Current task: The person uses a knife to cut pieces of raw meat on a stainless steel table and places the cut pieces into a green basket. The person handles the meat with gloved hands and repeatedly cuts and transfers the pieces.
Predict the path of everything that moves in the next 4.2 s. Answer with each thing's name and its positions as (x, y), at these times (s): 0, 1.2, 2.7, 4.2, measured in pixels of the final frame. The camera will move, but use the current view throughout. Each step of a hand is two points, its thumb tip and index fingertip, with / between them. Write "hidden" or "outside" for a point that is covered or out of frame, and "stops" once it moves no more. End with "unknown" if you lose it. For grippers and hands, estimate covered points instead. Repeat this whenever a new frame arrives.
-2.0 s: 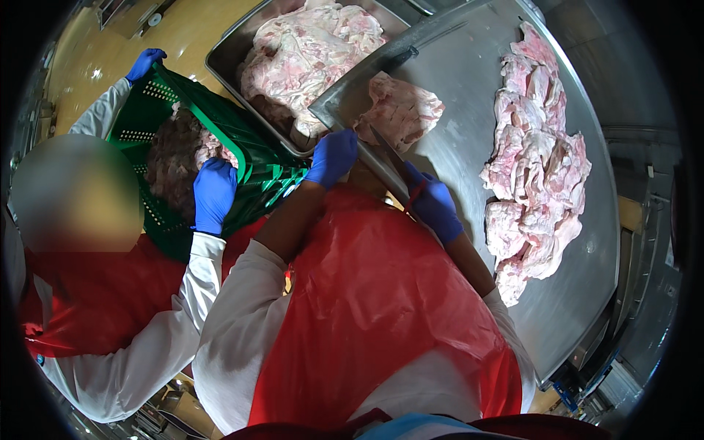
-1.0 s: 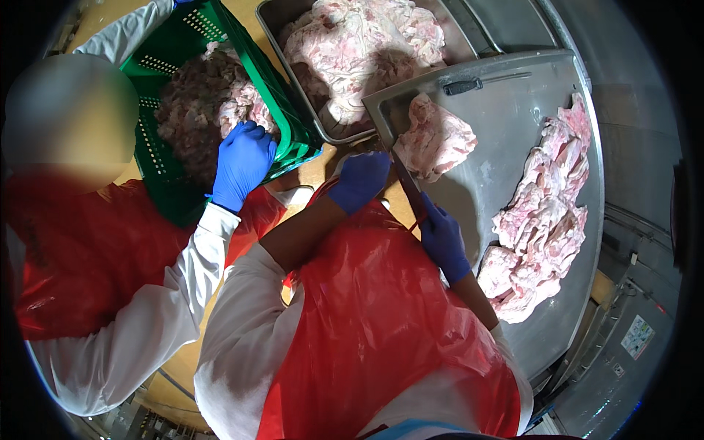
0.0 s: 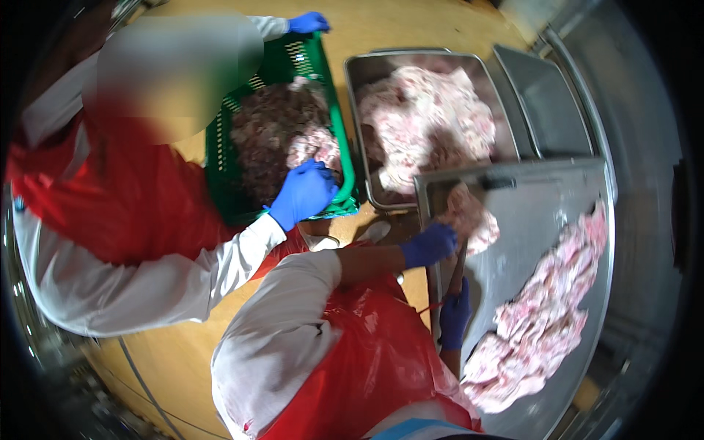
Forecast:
black-handled knife: (458, 269) (460, 269) (443, 260) (465, 255)
left hand: (450, 247)/(450, 244) (456, 252)/(456, 246) (428, 229)/(429, 230) (446, 235)/(446, 230)
right hand: (454, 294)/(465, 278) (458, 292)/(465, 275) (448, 287)/(450, 268) (462, 284)/(472, 265)

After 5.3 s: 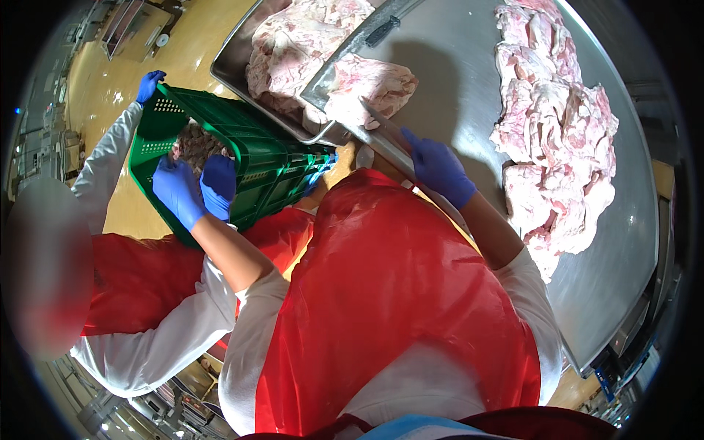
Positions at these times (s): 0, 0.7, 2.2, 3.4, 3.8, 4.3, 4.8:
black-handled knife: (387, 126) (409, 132) (392, 137) (366, 108) (427, 150) (421, 128) (445, 141)
flat piece of raw meat: (371, 88) (384, 90) (362, 77) (362, 77) (362, 77) (381, 78) (295, 24)
left hand: (177, 157)/(173, 159) (370, 111)/(368, 106) (183, 145)/(175, 140) (368, 117)/(364, 113) (192, 135)/(184, 130) (386, 65)/(374, 56) (322, 16)/(313, 18)
right hand: (414, 153)/(403, 130) (432, 164)/(423, 135) (420, 168)/(411, 141) (381, 132)/(373, 109) (443, 168)/(435, 143) (437, 160)/(434, 141) (449, 179)/(454, 159)

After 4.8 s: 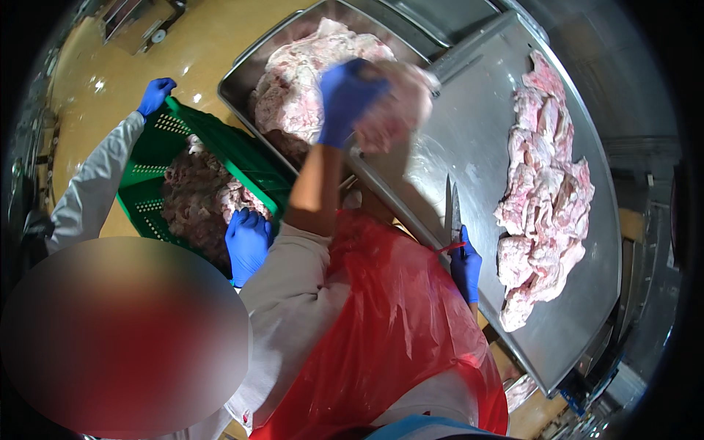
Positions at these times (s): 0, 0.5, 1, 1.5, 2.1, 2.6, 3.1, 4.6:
black-handled knife: (455, 211) (463, 230) (493, 282) (482, 192) (451, 144) (502, 125) (545, 110) (483, 312)
honing steel: (430, 91) (432, 90) (424, 116) (400, 166) (514, 99) (527, 98) (490, 99) (435, 89)
left hand: (385, 81)/(371, 77) (419, 100)/(413, 86) (416, 132)/(408, 131) (388, 175)/(395, 184) (458, 171)/(452, 166) (465, 169)/(462, 161) (414, 164)/(421, 155) (563, 185)/(557, 157)
right hand: (456, 245)/(461, 228) (459, 262)/(471, 245) (471, 296)/(477, 296) (475, 216)/(479, 213) (473, 155)/(484, 149) (490, 138)/(496, 141) (527, 134)/(532, 131) (466, 319)/(461, 319)

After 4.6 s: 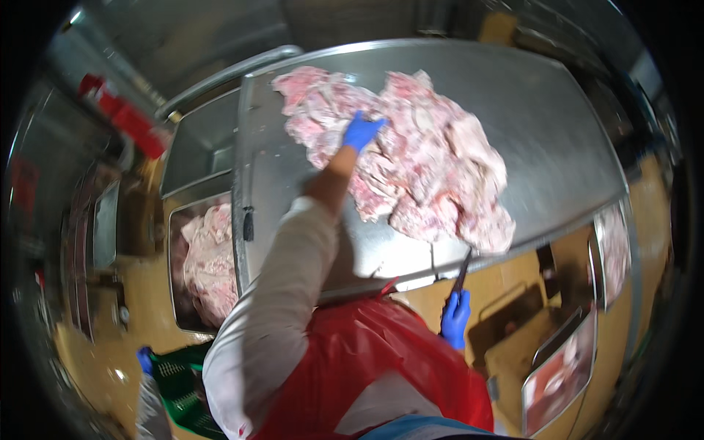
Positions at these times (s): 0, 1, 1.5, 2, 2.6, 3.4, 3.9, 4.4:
black-handled knife: (462, 273) (374, 228) (358, 239) (343, 250) (308, 264) (270, 258) (298, 272) (288, 280)
folded piece of raw meat: (372, 126) (320, 235) (299, 239) (294, 242) (297, 238) (291, 239) (286, 246) (286, 253)
strip of fatty meat trimming: hidden hidden hidden hidden hidden hidden (274, 270) (182, 363)
left hand: (386, 119)/(363, 110) (291, 225)/(286, 222) (335, 266)/(332, 259) (284, 273)/(278, 273) (270, 253)/(275, 259) (277, 263)/(272, 260) (272, 258)/(266, 255) (176, 375)/(170, 372)
right hand: (453, 295)/(451, 299) (388, 249)/(391, 252) (376, 258)/(378, 260) (366, 266)/(369, 264) (330, 270)/(319, 260) (290, 264)/(274, 257) (315, 274)/(300, 265) (303, 286)/(277, 273)

